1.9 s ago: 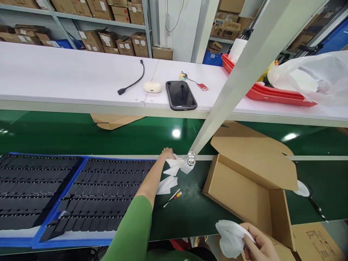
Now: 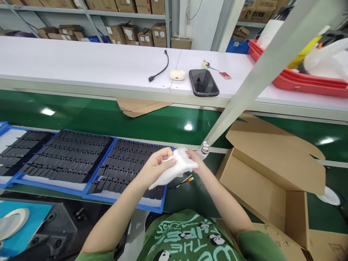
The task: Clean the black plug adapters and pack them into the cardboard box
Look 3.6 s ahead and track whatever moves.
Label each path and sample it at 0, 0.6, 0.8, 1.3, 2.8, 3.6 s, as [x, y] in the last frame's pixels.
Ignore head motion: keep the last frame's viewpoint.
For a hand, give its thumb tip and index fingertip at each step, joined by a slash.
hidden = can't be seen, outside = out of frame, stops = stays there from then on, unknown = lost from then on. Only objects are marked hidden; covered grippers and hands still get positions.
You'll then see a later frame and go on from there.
stack of white cloths: [174, 168] [195, 176] [217, 186] [224, 192] [182, 152] [187, 153]
small white cloth: [188, 156] [188, 156] [188, 156] [188, 156] [148, 173] [184, 152]
left hand: [177, 158]/[167, 161] [192, 163]/[184, 163] [182, 158]/[179, 157] [182, 156]/[181, 158] [147, 176]/[146, 181] [183, 151]/[180, 154]
right hand: [185, 150]/[184, 151] [205, 172]/[198, 162] [222, 182]/[219, 172] [225, 185]/[224, 178] [188, 151]/[190, 146] [204, 192]/[202, 186]

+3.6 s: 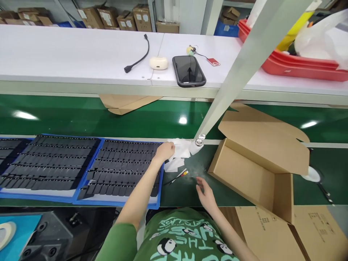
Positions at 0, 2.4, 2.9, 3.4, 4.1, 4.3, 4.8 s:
row of black plug adapters: [129, 191] [129, 191] [129, 191] [129, 191] [136, 202] stops

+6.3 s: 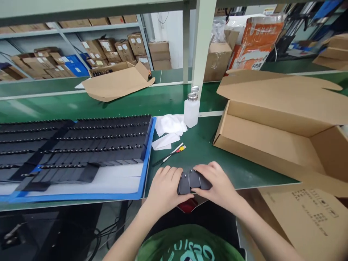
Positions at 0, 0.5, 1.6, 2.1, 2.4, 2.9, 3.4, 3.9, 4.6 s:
row of black plug adapters: [191, 181] [187, 176] [190, 178] [189, 176] [188, 174] [188, 172] [188, 171] [189, 170] [190, 174]
left hand: [192, 194]/[181, 175] [177, 189]/[169, 165] [185, 196]/[181, 167] unknown
right hand: [195, 189]/[196, 172] [236, 145]/[232, 137] unknown

